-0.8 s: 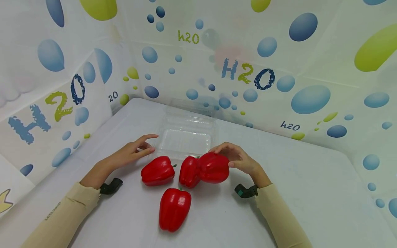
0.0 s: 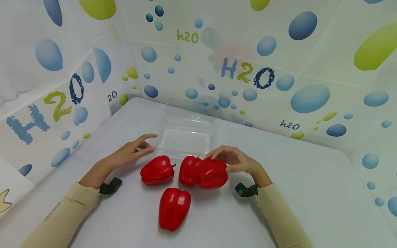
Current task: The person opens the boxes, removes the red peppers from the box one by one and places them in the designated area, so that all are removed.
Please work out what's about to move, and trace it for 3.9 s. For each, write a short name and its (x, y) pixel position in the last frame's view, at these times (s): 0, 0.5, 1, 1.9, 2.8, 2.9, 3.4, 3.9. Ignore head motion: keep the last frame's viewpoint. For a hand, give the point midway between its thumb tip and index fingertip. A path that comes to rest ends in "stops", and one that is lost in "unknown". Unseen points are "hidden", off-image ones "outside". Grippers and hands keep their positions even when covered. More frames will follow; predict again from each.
red bell pepper: (212, 174) (211, 178) (211, 181) (210, 190) (208, 192) (208, 191) (208, 197) (208, 197)
right hand: (213, 166) (212, 169) (212, 172) (211, 181) stops

